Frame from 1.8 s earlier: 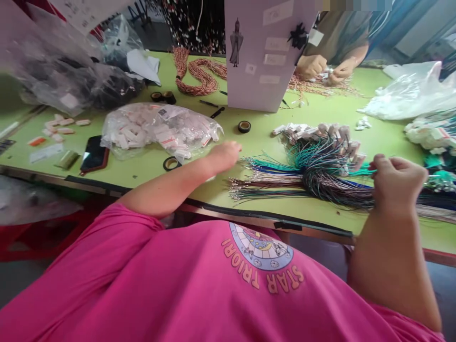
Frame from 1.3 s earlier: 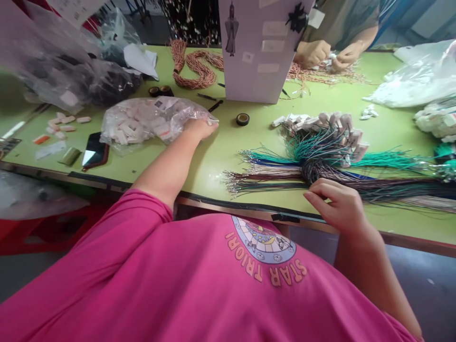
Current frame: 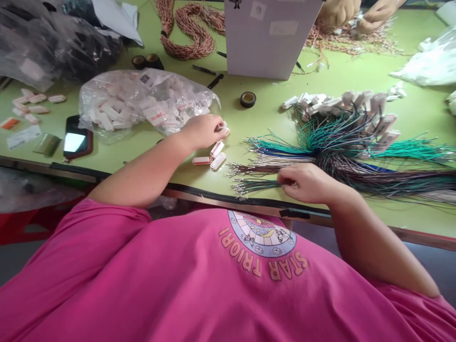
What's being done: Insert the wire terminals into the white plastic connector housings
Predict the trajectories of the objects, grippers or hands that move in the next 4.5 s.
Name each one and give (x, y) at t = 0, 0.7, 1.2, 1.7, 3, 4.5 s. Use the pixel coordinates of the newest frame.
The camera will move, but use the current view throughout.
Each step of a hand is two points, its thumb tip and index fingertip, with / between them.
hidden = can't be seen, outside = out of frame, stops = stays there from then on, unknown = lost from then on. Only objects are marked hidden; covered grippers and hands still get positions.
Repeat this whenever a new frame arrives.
white plastic connector housing: (222, 126) (254, 157) (253, 159) (253, 161) stops
left hand: (223, 134)/(221, 129) (256, 159)/(261, 147) (255, 163)/(259, 151) (256, 167)/(257, 154) (260, 170)/(259, 157) (259, 167)/(262, 154)
right hand: (287, 186)/(279, 187) (270, 163)/(265, 168) (266, 166)/(266, 174) (263, 168)/(261, 174) (263, 170)/(265, 177) (276, 163)/(268, 161)

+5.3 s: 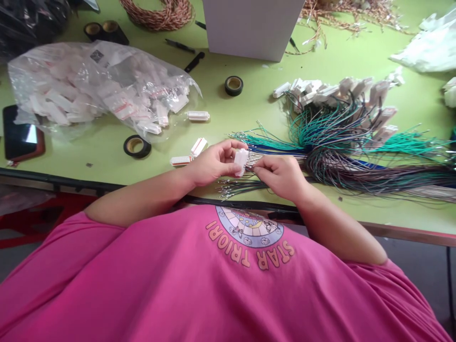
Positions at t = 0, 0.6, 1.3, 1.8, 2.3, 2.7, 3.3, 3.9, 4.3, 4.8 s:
white plastic connector housing: (240, 161) (238, 167) (255, 153) (257, 151) (258, 151) (260, 151) (255, 154) stops
left hand: (245, 171)/(246, 151) (242, 175)/(245, 159) (259, 160)/(262, 146) (262, 156)/(264, 140) (266, 158)/(263, 143) (266, 155)/(265, 140) (260, 161)/(261, 147) (259, 157)/(262, 144) stops
right hand: (256, 168)/(254, 175) (271, 155)/(268, 158) (276, 154)/(271, 157) (275, 153)/(270, 159) (267, 154)/(264, 160) (269, 153)/(267, 161) (266, 153)/(266, 160) (271, 146)/(265, 147) (268, 151)/(264, 148) (267, 153)/(264, 161)

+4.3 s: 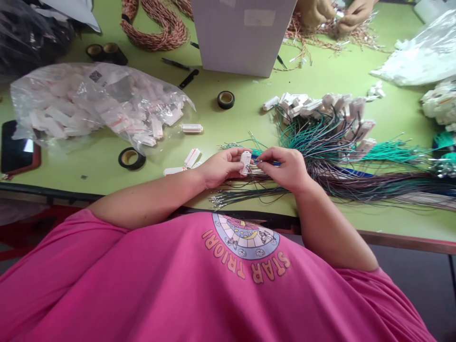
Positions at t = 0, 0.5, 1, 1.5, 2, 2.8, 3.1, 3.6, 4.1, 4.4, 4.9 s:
white plastic connector housing: (245, 162) (245, 163) (246, 166) (246, 166) (247, 167) (246, 163) (246, 165) (246, 163) (247, 166) (248, 164) (392, 135)
left hand: (248, 166)/(251, 153) (248, 166)/(250, 154) (251, 172)/(251, 158) (251, 171)/(250, 159) (252, 172)/(252, 158) (249, 169)/(252, 156) (249, 169)/(252, 156) (250, 169)/(252, 157) stops
right hand: (257, 162)/(254, 159) (257, 164)/(255, 170) (256, 167)/(258, 176) (255, 164)/(252, 170) (265, 150)/(264, 156) (270, 150)/(269, 153) (260, 163)/(254, 164) (261, 163)/(259, 168) (256, 165)/(254, 171) (257, 162)/(256, 167) (366, 140)/(360, 141)

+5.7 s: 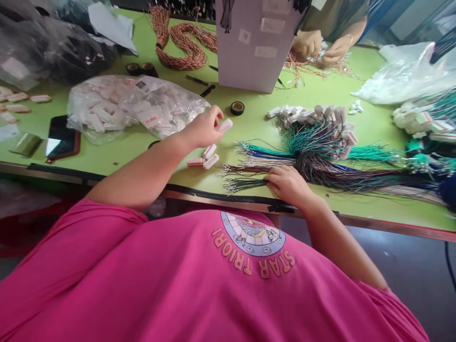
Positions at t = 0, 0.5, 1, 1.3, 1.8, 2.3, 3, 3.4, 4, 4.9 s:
white plastic connector housing: (224, 125) (240, 152) (243, 155) (243, 153) (244, 156) (244, 156) (242, 157) (241, 157) (240, 154) (244, 156)
thin wire with metal terminal: hidden (274, 179) (252, 162) (253, 159) (254, 164) (251, 164) (250, 164) hidden hidden hidden
left hand: (223, 135)/(224, 124) (236, 155)/(240, 140) (245, 156)/(248, 149) (245, 156)/(247, 149) (246, 160)/(248, 149) (247, 160)/(247, 153) (245, 163)/(246, 149) (243, 164)/(247, 151) (242, 160)/(245, 148) (247, 161)/(248, 150)
right hand: (268, 183)/(264, 184) (276, 180)/(271, 184) (252, 163)/(248, 167) (257, 159)/(252, 163) (257, 162)/(258, 172) (255, 163)/(253, 170) (253, 162)/(251, 167) (249, 174)/(250, 179) (262, 153)/(261, 159) (258, 160)/(254, 164)

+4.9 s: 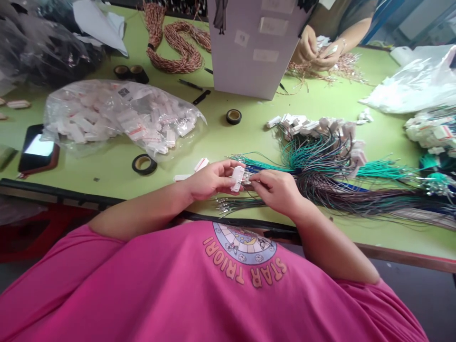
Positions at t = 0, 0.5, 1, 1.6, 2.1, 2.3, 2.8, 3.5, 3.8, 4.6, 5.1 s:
white plastic connector housing: (237, 178) (238, 178) (237, 179) (237, 185) (236, 188) (236, 187) (256, 168) (254, 168) (255, 168) (247, 174) (249, 180)
left hand: (241, 184)/(243, 169) (242, 186)/(243, 170) (242, 185)/(241, 170) (243, 191)/(243, 177) (239, 196)/(243, 182) (238, 193)/(242, 181) (261, 172)/(260, 159) (260, 177)/(260, 164) (261, 175)/(259, 163) (254, 182)/(251, 170) (252, 187)/(251, 177)
right hand: (255, 182)/(250, 184) (252, 184)/(252, 188) (263, 169)/(260, 173) (266, 179)/(264, 184) (267, 178)/(263, 179) (267, 176)/(260, 178) (265, 172)/(262, 178) stops

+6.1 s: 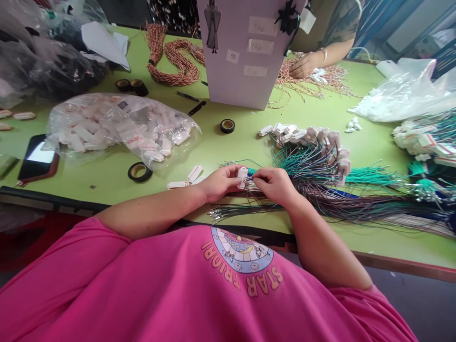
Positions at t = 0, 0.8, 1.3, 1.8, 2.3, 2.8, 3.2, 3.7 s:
white plastic connector housing: (242, 177) (241, 178) (243, 182) (240, 185) (242, 189) (241, 188) (242, 180) (241, 181)
left hand: (248, 182)/(248, 171) (247, 184)/(244, 174) (251, 189)/(246, 178) (248, 192)/(244, 181) (247, 197)/(246, 187) (248, 194)/(250, 181) (247, 185)/(248, 172) (247, 184)/(248, 173)
right hand: (255, 178)/(251, 182) (250, 180)/(249, 186) (250, 181)/(248, 188) (260, 168)/(256, 168) (263, 169)/(259, 169) (262, 172)/(256, 170) (257, 177)/(253, 178) (258, 178)/(256, 180)

